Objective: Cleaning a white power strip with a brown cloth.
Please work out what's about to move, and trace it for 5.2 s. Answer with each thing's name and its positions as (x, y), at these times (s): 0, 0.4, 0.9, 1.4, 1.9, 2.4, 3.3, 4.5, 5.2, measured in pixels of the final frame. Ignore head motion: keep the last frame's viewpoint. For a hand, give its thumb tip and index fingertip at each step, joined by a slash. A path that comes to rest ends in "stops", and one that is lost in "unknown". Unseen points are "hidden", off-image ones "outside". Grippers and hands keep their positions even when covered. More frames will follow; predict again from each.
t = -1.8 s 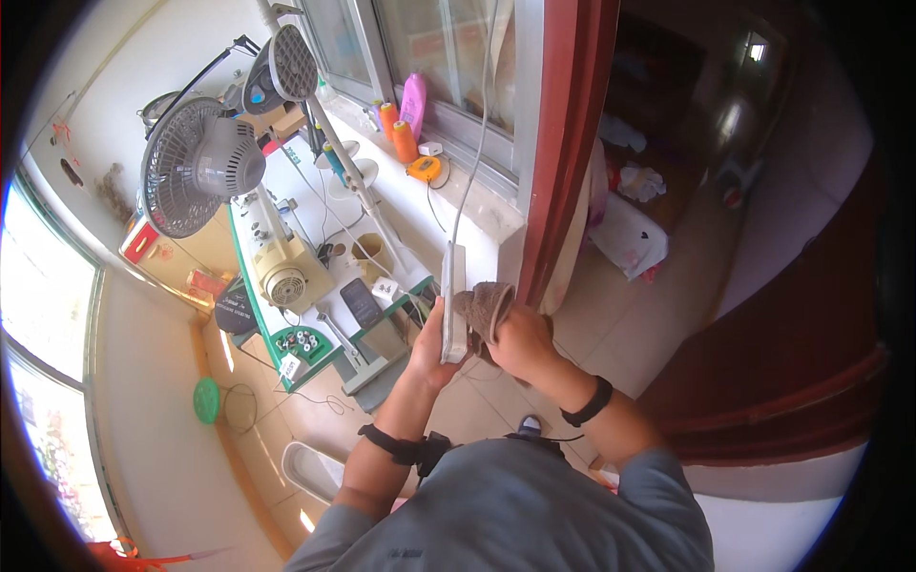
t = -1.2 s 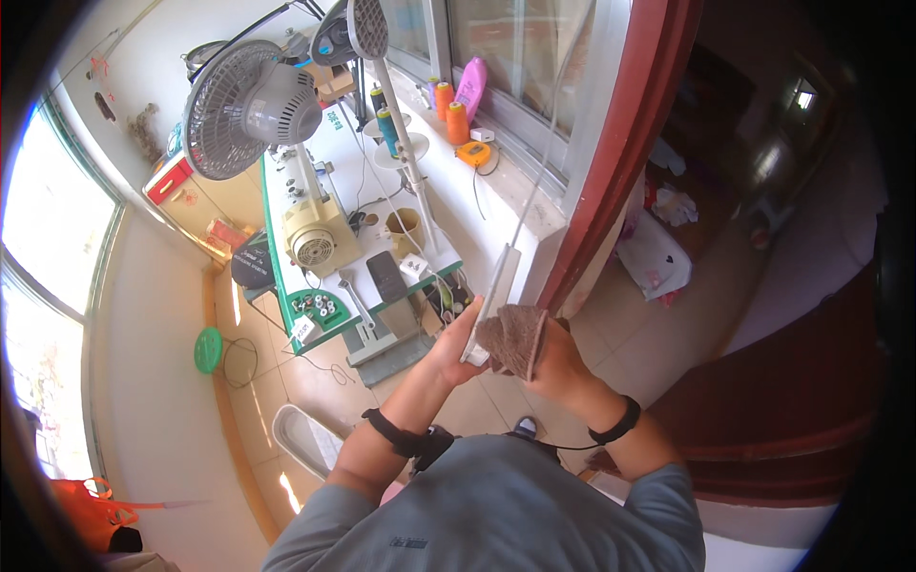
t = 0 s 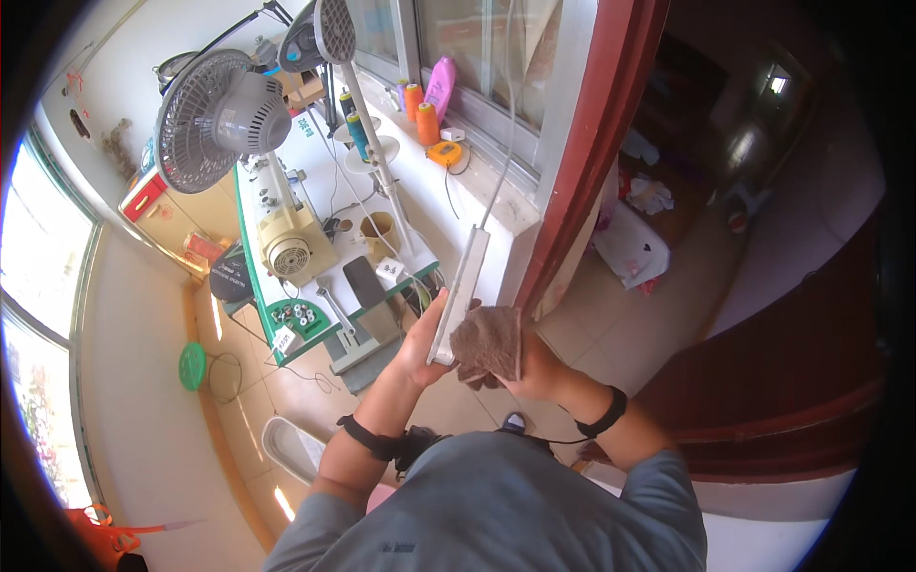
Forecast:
white power strip: (461, 295) (451, 280) (459, 282) (450, 268) (458, 262) (465, 254) (467, 260) (468, 272) (488, 275)
brown cloth: (488, 343) (489, 325) (508, 323) (498, 292) (509, 289) (508, 297) (511, 303) (510, 288) (512, 301)
left hand: (442, 288)/(475, 293) (434, 277)/(463, 281) (446, 276)/(468, 285) (443, 257)/(471, 259) (449, 248)/(483, 248) (452, 245)/(486, 245) (466, 256)/(493, 264) (459, 266)/(479, 263) (474, 272)/(501, 281)
right hand: (480, 356)/(474, 328) (483, 333)/(481, 308) (501, 327)/(500, 306) (488, 312)/(489, 283) (489, 309)/(494, 274) (490, 313)/(494, 283) (490, 325)/(496, 293) (500, 309)/(506, 279) (506, 325)/(506, 302)

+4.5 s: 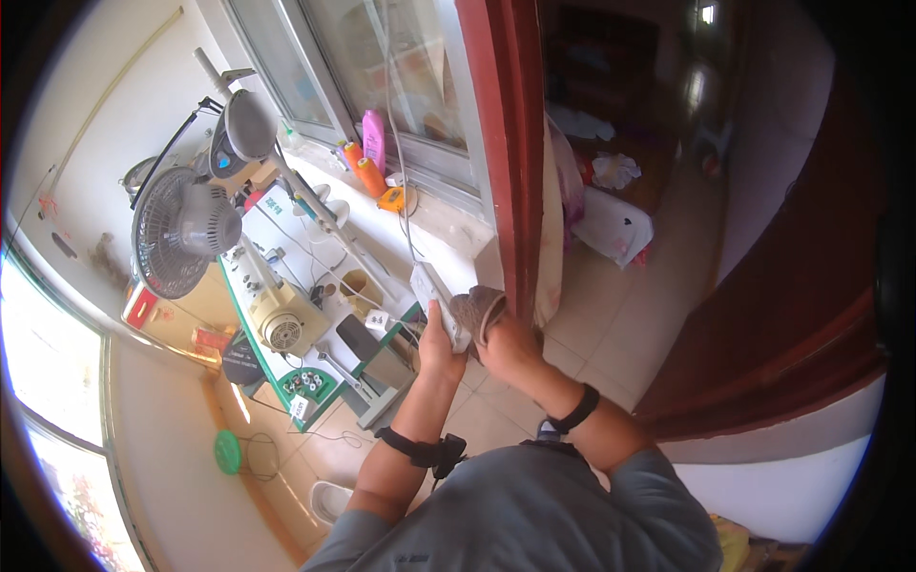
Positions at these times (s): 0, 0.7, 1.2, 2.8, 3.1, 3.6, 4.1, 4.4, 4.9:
white power strip: (441, 306) (453, 305) (463, 319) (426, 301) (430, 301) (441, 304) (427, 302) (431, 307) (436, 307)
brown cloth: (479, 310) (481, 322) (506, 303) (460, 354) (462, 349) (482, 320) (471, 320) (471, 336) (485, 306)
left hand: (430, 303)/(450, 294) (438, 306)/(466, 307) (462, 339)/(467, 320) (406, 308)/(441, 304) (412, 307)/(446, 300) (418, 305)/(453, 302) (406, 306)/(436, 299) (404, 313)/(434, 308) (410, 311)/(448, 310)
right hand: (476, 332)/(473, 303) (482, 346)/(475, 325) (495, 309)/(492, 291) (466, 371)/(454, 352) (468, 358)/(455, 337) (481, 348)/(469, 324) (469, 342)/(463, 323) (466, 351)/(456, 329) (478, 334)/(472, 310)

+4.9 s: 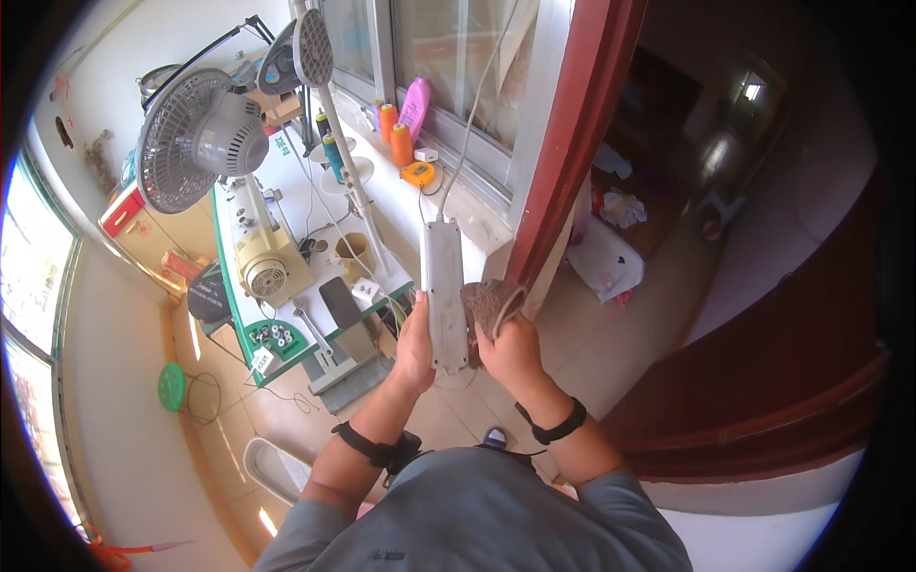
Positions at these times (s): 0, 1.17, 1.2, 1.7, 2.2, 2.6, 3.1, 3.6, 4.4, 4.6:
brown cloth: (492, 306) (492, 315) (489, 325) (491, 313) (486, 325) (467, 340) (481, 318) (476, 337) (476, 315) (474, 344)
left hand: (419, 292)/(454, 300) (427, 285)/(462, 295) (428, 286)/(463, 295) (431, 285)/(467, 297) (434, 283)/(473, 293) (428, 289)/(457, 295) (431, 283)/(459, 286) (438, 292)/(463, 296) stops
right hand: (478, 332)/(478, 306) (490, 350)/(480, 330) (492, 351)/(482, 330) (491, 344)/(482, 317) (484, 347)/(479, 326) (465, 353)/(465, 343) (473, 343)/(470, 319) (475, 353)/(471, 330) (472, 345)/(472, 331) (470, 360)/(471, 343)

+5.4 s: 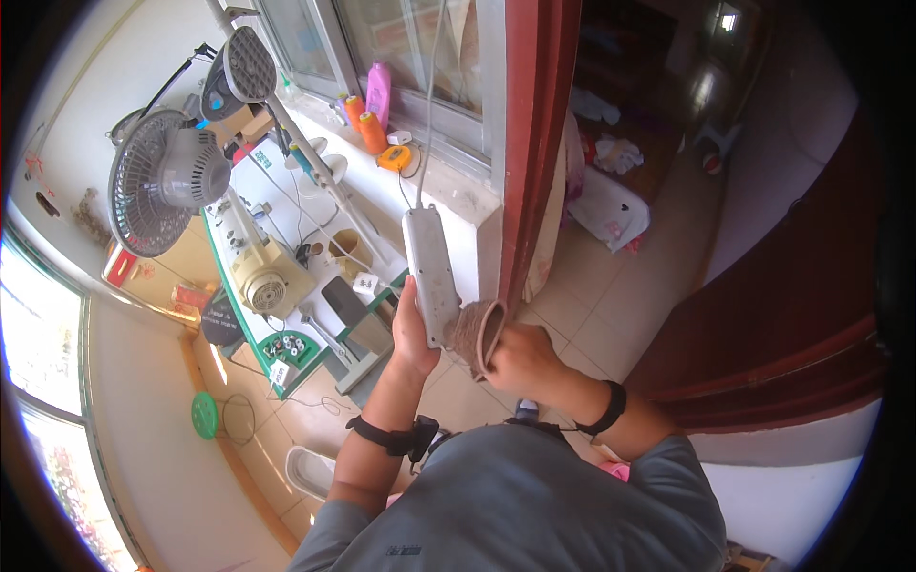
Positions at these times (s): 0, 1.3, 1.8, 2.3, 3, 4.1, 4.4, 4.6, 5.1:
white power strip: (432, 277) (429, 266) (468, 249) (457, 244) (450, 245) (460, 273) (448, 273) (452, 264) (449, 255)
brown cloth: (475, 333) (468, 293) (501, 269) (489, 275) (517, 286) (506, 289) (522, 279) (507, 296) (504, 277)
left hand: (408, 275)/(442, 270) (411, 255)/(437, 256) (450, 241)/(484, 240) (438, 237)/(468, 239) (417, 241)/(468, 247) (452, 281)/(451, 256) (439, 274)/(454, 260) (449, 265)/(461, 258) (444, 248)/(458, 245)
right hand: (480, 360)/(474, 340) (471, 321)/(472, 313) (502, 293)/(499, 283) (489, 296)/(490, 295) (513, 276)/(511, 263) (484, 301)/(482, 264) (495, 291)/(500, 267) (488, 304)/(493, 279) (491, 307)/(493, 267)

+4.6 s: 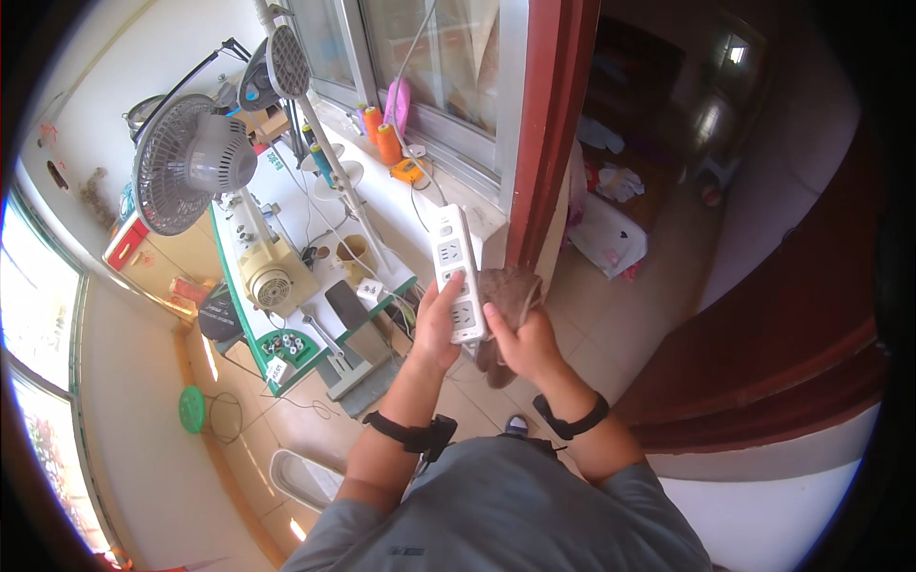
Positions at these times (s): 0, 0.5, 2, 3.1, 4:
white power strip: (457, 273) (453, 265) (451, 254) (434, 266) (507, 290)
brown cloth: (508, 305) (505, 289) (504, 298) (532, 284) (563, 310)
left hand: (454, 273)/(465, 268) (449, 259)/(462, 257) (444, 242)/(467, 245) (430, 259)/(451, 263) (502, 288)/(517, 297)
right hand: (490, 312)/(495, 289) (491, 316)/(495, 278) (497, 318)/(494, 282) (535, 290)/(533, 274) (588, 300)/(563, 290)

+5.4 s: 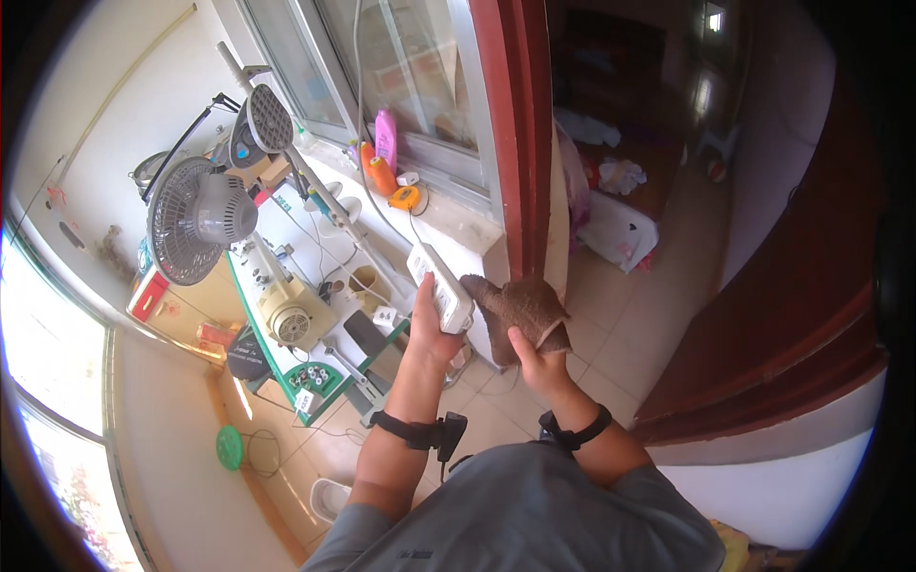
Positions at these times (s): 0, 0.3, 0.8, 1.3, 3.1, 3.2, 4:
white power strip: (439, 286) (428, 282) (442, 276) (447, 285) (420, 288) (420, 289) (432, 288)
brown cloth: (518, 312) (512, 308) (505, 315) (486, 317) (457, 320) (458, 325) (473, 325)
left hand: (427, 273)/(453, 272) (422, 271)/(439, 267) (417, 275)/(452, 265) (434, 276)/(467, 279) (409, 285)/(443, 282) (409, 284)/(442, 281) (424, 284)/(452, 283)
right hand: (511, 331)/(519, 299) (514, 324)/(515, 293) (487, 326)/(484, 300) (472, 340)/(468, 311) (448, 328)/(437, 316) (446, 328)/(437, 318) (461, 333)/(454, 323)

